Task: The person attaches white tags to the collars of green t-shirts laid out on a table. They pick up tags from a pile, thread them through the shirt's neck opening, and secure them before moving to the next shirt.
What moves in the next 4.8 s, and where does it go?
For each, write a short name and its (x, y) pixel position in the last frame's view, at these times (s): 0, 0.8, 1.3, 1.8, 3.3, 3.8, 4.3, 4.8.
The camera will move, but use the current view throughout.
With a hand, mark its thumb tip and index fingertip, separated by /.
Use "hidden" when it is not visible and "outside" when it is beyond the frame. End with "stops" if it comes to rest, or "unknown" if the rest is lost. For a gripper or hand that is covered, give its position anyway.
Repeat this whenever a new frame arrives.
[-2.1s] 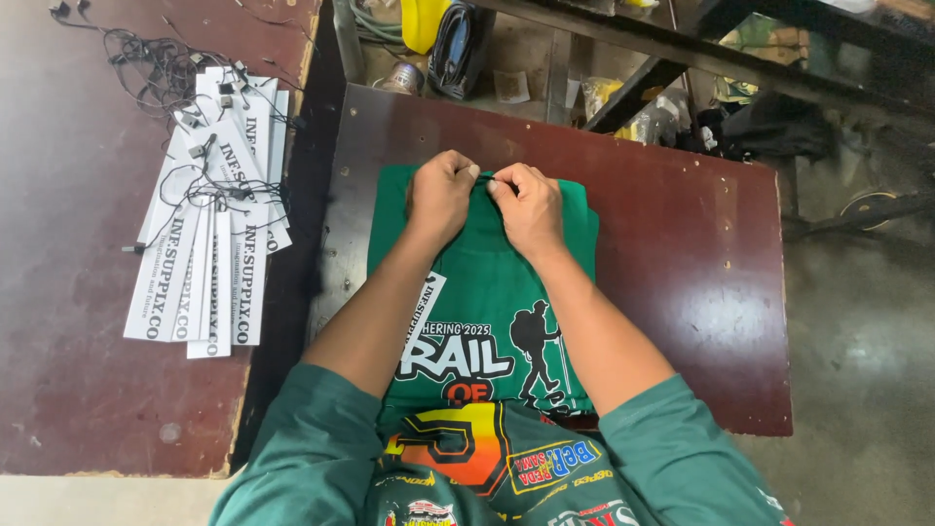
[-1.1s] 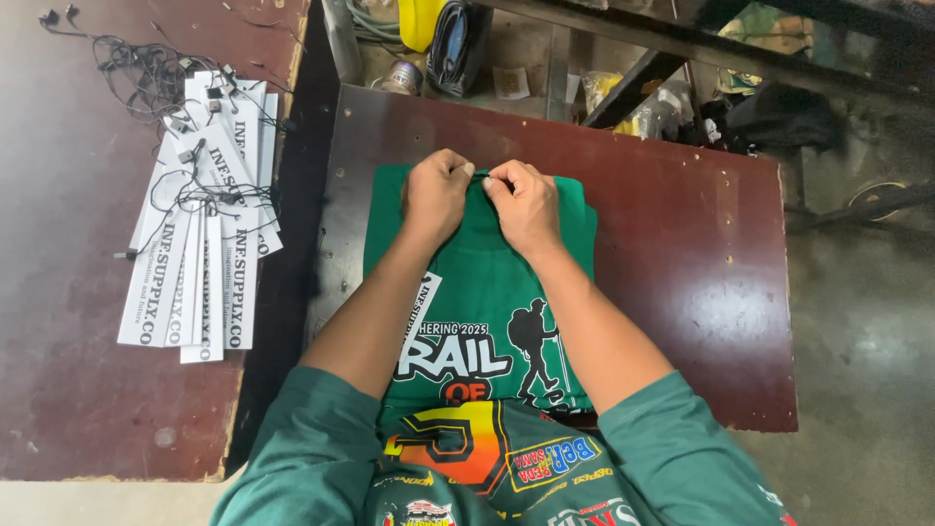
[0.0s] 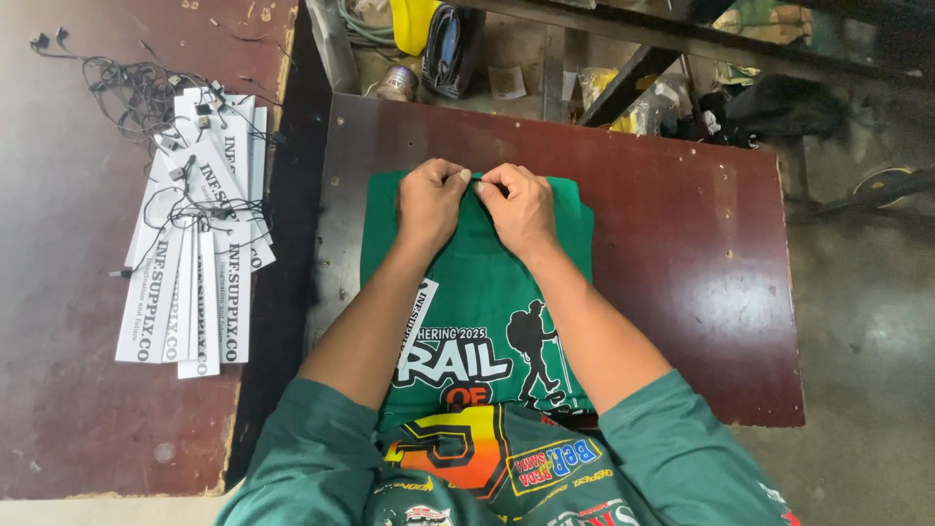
white hang tag with black string: (416, 314) (416, 313) (415, 312) (416, 312) (421, 312) (420, 313) (416, 315) (428, 258)
left hand: (462, 174)/(465, 177) (457, 179)/(461, 176) (459, 179)/(461, 178) (460, 178)/(462, 177) (467, 180)/(466, 177) (473, 184)/(471, 179) (469, 182)/(467, 181) (440, 144)/(444, 135)
right hand: (481, 187)/(486, 188) (483, 190)/(483, 183) (484, 189)/(492, 175) (483, 190)/(492, 173) (481, 191)/(488, 168) (487, 182)/(487, 186) (491, 183)/(491, 187) (594, 155)/(585, 162)

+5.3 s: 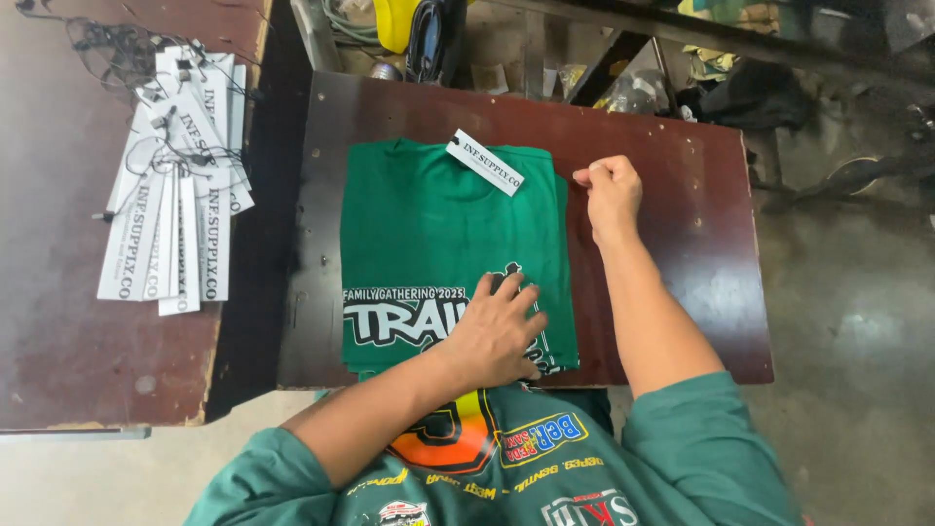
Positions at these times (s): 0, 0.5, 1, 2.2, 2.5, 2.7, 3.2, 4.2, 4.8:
folded green printed t-shirt: (456, 254) (457, 256) (459, 258) (443, 244) (413, 233) (414, 226) (554, 202) (631, 266) (633, 260)
white hang tag with black string: (485, 162) (485, 162) (485, 162) (485, 162) (485, 162) (470, 136) (588, 99) (666, 189) (662, 191)
left hand: (531, 366)/(538, 317) (525, 320)/(523, 318) (527, 305)/(523, 297) (465, 367)/(459, 309) (418, 333)/(420, 298) (405, 320)/(409, 297) (538, 281)/(535, 264) (617, 166)/(612, 166) (615, 153)/(607, 151)
right hand: (593, 172)/(587, 173) (593, 183)/(588, 182) (579, 195)/(582, 187) (542, 200)/(548, 191) (518, 191)/(523, 183) (521, 179)/(525, 171) (653, 109)/(660, 96) (725, 223)/(727, 218) (725, 231)/(739, 216)

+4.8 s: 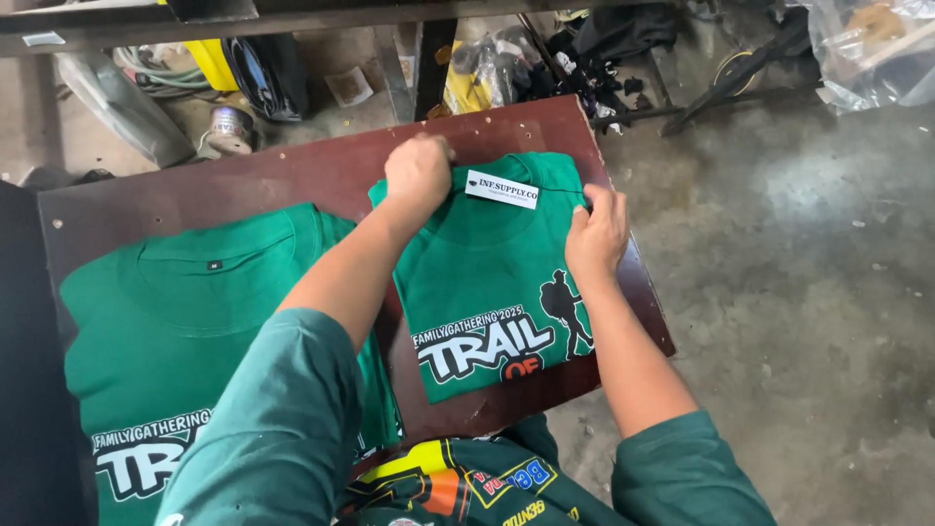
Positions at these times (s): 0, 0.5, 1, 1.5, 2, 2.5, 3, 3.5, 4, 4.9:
left hand: (446, 158)/(439, 158) (442, 163)/(437, 163) (457, 171)/(447, 177) (455, 163)/(455, 167) (423, 159)/(407, 148) (228, 328)/(177, 294) (243, 342)/(190, 304) outside outside outside
right hand: (582, 209)/(588, 192) (499, 245)/(502, 226) (491, 247)/(496, 230) (489, 246)/(494, 229) (486, 249)/(491, 221) (442, 235)/(443, 210) (263, 235)/(250, 208) (253, 265)/(252, 234) (261, 263)/(258, 234) outside

